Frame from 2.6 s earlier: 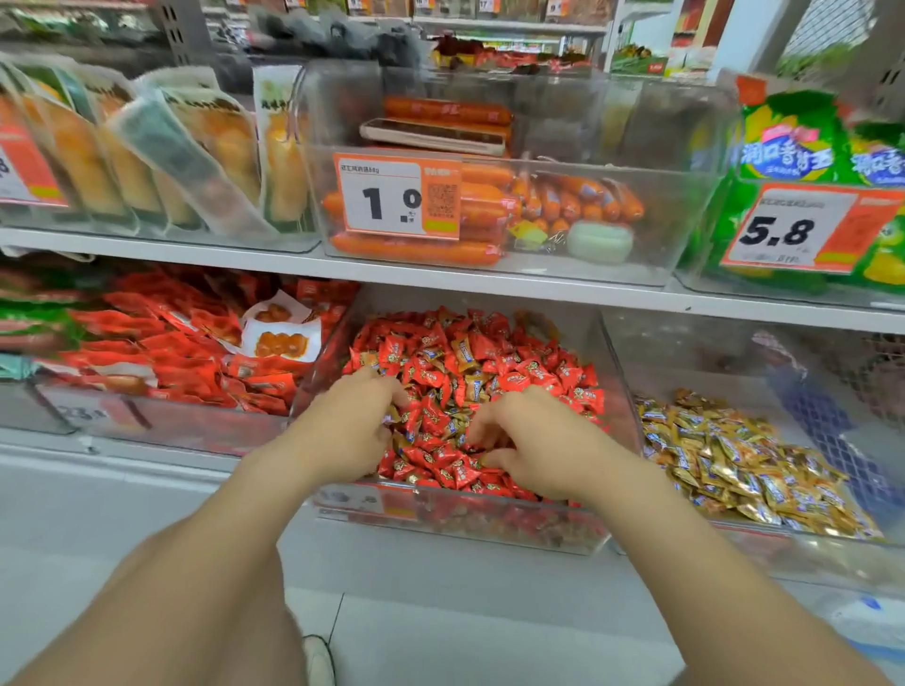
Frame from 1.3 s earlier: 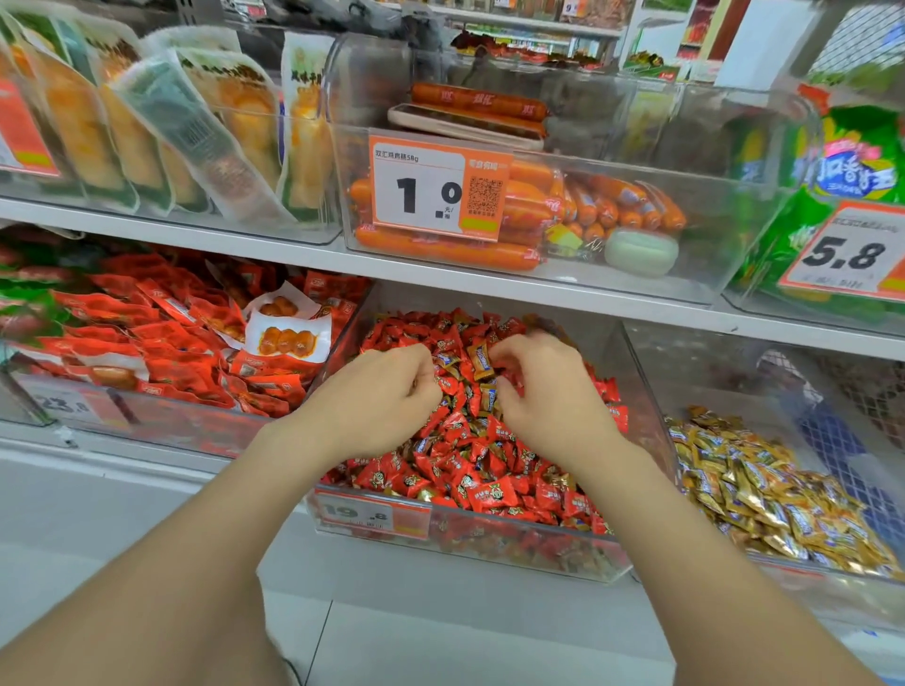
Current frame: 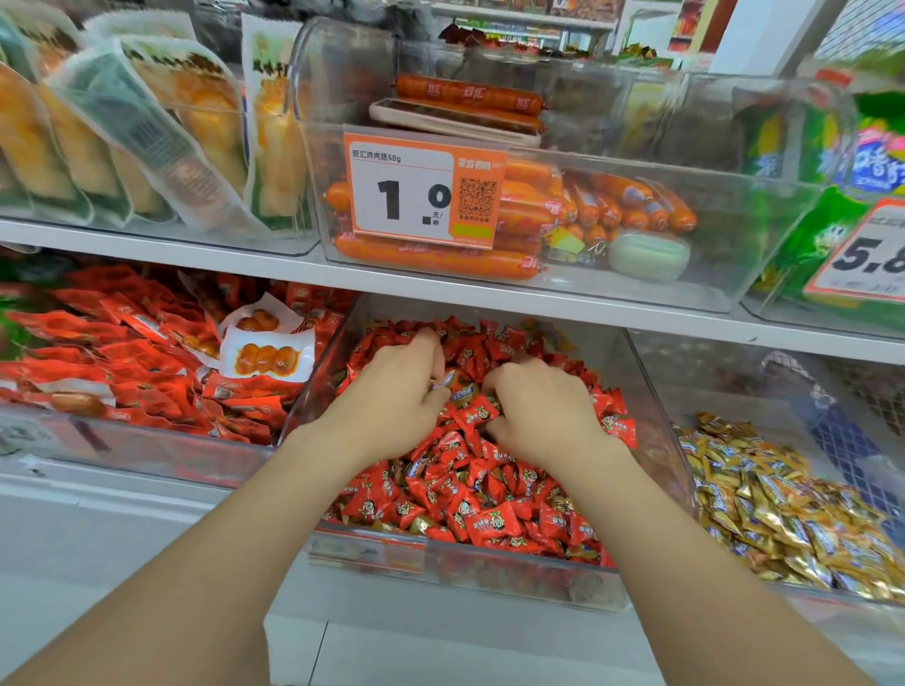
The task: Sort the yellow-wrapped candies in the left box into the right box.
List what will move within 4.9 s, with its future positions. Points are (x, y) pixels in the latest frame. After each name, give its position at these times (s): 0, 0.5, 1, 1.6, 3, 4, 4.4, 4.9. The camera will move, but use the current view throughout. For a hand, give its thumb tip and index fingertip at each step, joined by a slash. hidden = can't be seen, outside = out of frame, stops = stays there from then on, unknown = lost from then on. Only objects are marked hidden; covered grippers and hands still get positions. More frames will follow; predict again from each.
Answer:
bunch of yellow-wrapped candies: hidden (534, 383) (591, 430) (558, 428) hidden hidden hidden hidden
bunch of yellow-wrapped candies: (444, 380) (458, 396) (487, 417) (494, 400) hidden hidden hidden hidden
left hand: (442, 387)/(436, 377) (450, 391)/(436, 416) (487, 441)/(502, 391) (500, 405)/(478, 409) (575, 472)/(572, 479) (460, 499)/(373, 430) (510, 489)/(510, 404) (395, 444)/(383, 393)
right hand: (486, 415)/(491, 387) (494, 390)/(518, 403) (583, 406)/(554, 424) (534, 438)/(550, 447) (703, 484)/(669, 474) (528, 439)/(497, 440) (559, 413)/(523, 413) (469, 489)/(518, 491)

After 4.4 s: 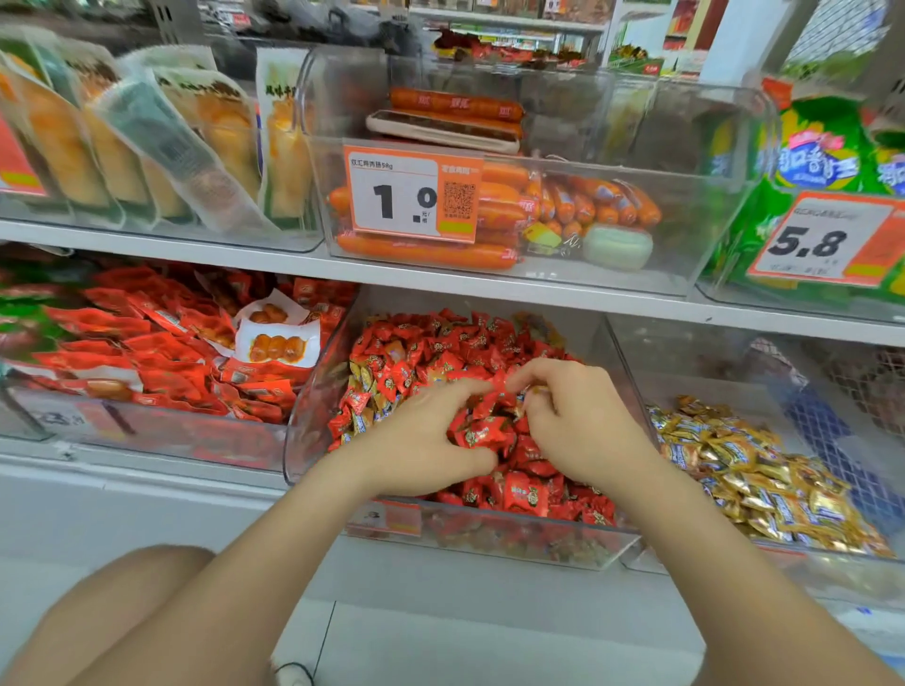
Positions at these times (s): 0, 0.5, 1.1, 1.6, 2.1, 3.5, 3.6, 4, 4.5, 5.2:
bunch of yellow-wrapped candies: hidden hidden (416, 413) (425, 416) (400, 385) hidden hidden (385, 415) (434, 432) (416, 407)
left hand: (496, 457)/(497, 384) (395, 424)/(383, 378) (448, 456)/(445, 402) (433, 435)/(447, 406) (400, 384)/(419, 407) (409, 412)/(381, 438) (409, 416)/(397, 439) (409, 418)/(414, 428) (432, 437)/(417, 434) (454, 435)/(449, 415)
right hand: (541, 391)/(509, 391) (460, 458)/(505, 460) (469, 412)/(450, 395) (522, 417)/(520, 421) (440, 435)/(430, 408) (440, 458)/(420, 414) (454, 458)/(419, 431) (453, 410)/(443, 405) (519, 376)/(531, 421) (434, 457)/(462, 428)

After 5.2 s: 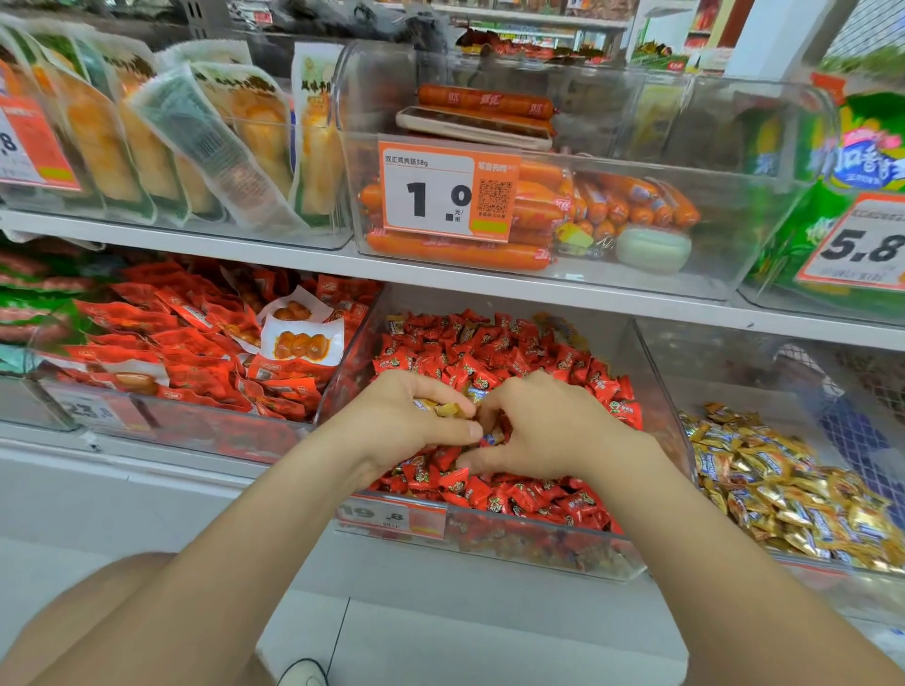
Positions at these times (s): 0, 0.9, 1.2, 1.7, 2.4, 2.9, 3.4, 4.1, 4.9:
bunch of yellow-wrapped candies: (441, 409) (451, 405) (453, 422) (453, 420) (540, 421) (817, 460) hidden hidden hidden
bunch of yellow-wrapped candies: (495, 433) (555, 406) (525, 435) (543, 396) (805, 461) hidden hidden hidden hidden
left hand: (480, 438)/(474, 418) (498, 433)/(454, 430) (486, 452)/(457, 425) (482, 433)/(446, 435) (567, 417)/(554, 395) (862, 506)/(802, 439) (549, 406)/(531, 400) (463, 435)/(433, 361) (459, 453)/(450, 375)
right hand: (458, 460)/(485, 430) (552, 400)/(520, 412) (495, 447)/(499, 451) (521, 397)/(536, 415) (772, 444)/(792, 487) (885, 480)/(840, 451) (662, 440)/(624, 434) (492, 400)/(485, 383) (504, 407)/(508, 401)

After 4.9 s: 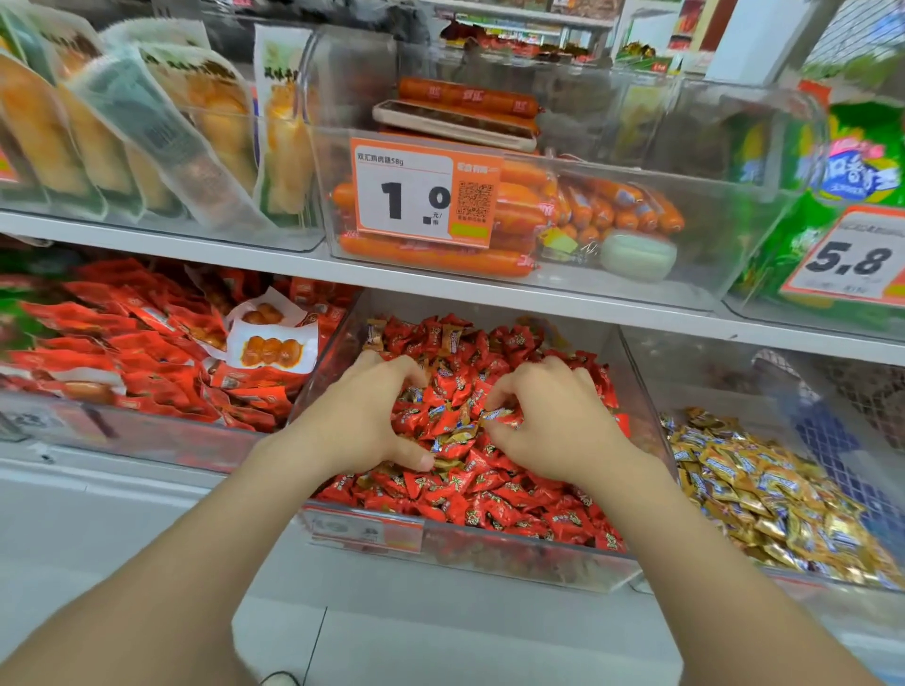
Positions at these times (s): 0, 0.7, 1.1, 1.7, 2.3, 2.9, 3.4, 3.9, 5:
bunch of yellow-wrapped candies: hidden hidden (476, 430) (481, 426) (486, 421) (492, 422) (517, 388) (527, 381) (526, 369)
bunch of yellow-wrapped candies: hidden (403, 435) hidden hidden hidden hidden hidden hidden (414, 364)
left hand: (437, 465)/(429, 383) (413, 441)/(428, 432) (390, 421)/(418, 426) (392, 458)/(418, 438) (411, 427)/(398, 437) (403, 427)/(402, 436) (426, 403)/(411, 436) (449, 439)/(425, 445) (419, 367)/(414, 369)
right hand: (485, 417)/(489, 410) (489, 414)/(440, 411) (449, 448)/(446, 431) (430, 476)/(444, 445) (467, 434)/(472, 439) (509, 392)/(502, 427) (501, 367)/(505, 382) (483, 382)/(482, 381) (503, 366)/(496, 394)

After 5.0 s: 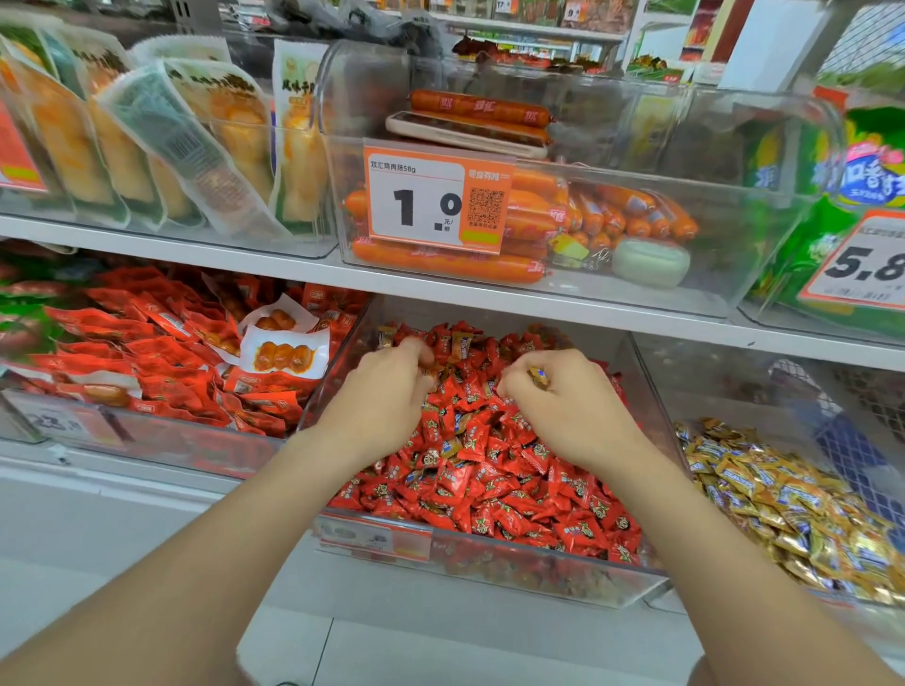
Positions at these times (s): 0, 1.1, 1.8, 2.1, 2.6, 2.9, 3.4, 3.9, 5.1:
bunch of yellow-wrapped candies: (537, 376) (521, 371) (473, 344) (503, 356) (562, 380) (592, 371) (614, 382) (820, 481) hidden
bunch of yellow-wrapped candies: (424, 371) (422, 388) (414, 369) (416, 370) (462, 361) (466, 360) (473, 357) (792, 481) hidden
left hand: (430, 374)/(425, 375) (431, 369)/(441, 382) (426, 352)/(417, 386) (443, 372)/(428, 377) (460, 366)/(481, 379) (468, 345)/(471, 331) (504, 355)/(495, 356) (851, 491)/(847, 507) (466, 401)/(394, 356)
right hand: (513, 373)/(507, 402) (485, 365)/(527, 403) (449, 340)/(471, 348) (456, 336)/(473, 349) (540, 382)/(559, 402) (566, 363)/(601, 395) (572, 368)/(581, 419) (783, 481)/(766, 472) (489, 416)/(480, 376)

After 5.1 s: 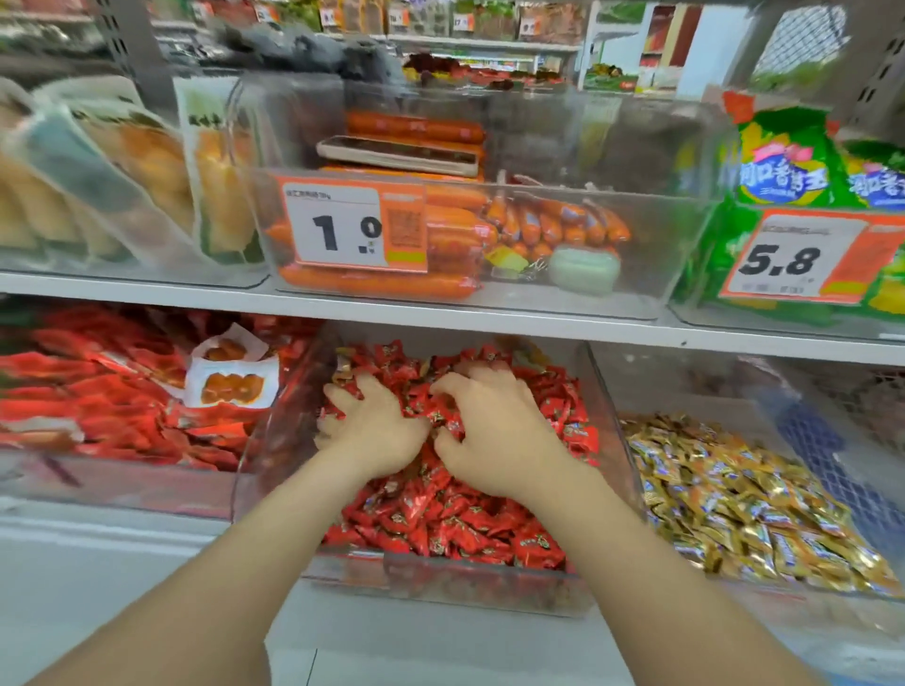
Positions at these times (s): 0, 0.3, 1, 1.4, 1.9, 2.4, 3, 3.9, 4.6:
handful of red and yellow candies: (436, 406) (414, 394) (402, 383) (475, 402) (441, 457) stops
bunch of yellow-wrapped candies: hidden hidden hidden hidden hidden hidden (517, 388) (527, 449) (510, 472)
bunch of yellow-wrapped candies: hidden hidden hidden hidden hidden hidden hidden (420, 425) (386, 452)
left hand: (424, 417)/(351, 377) (390, 364)/(353, 366) (390, 317)/(393, 359) (491, 384)/(472, 390) (442, 457)/(447, 407) (440, 449)/(449, 433) (384, 439)/(393, 443) (423, 437)/(412, 466) (428, 467)/(404, 468)
right hand: (442, 432)/(434, 392) (392, 436)/(389, 383) (404, 447)/(403, 370) (473, 474)/(465, 357) (525, 458)/(483, 360) (470, 442)/(493, 401) (507, 399)/(512, 381) (497, 432)/(462, 439) (472, 488)/(486, 499)

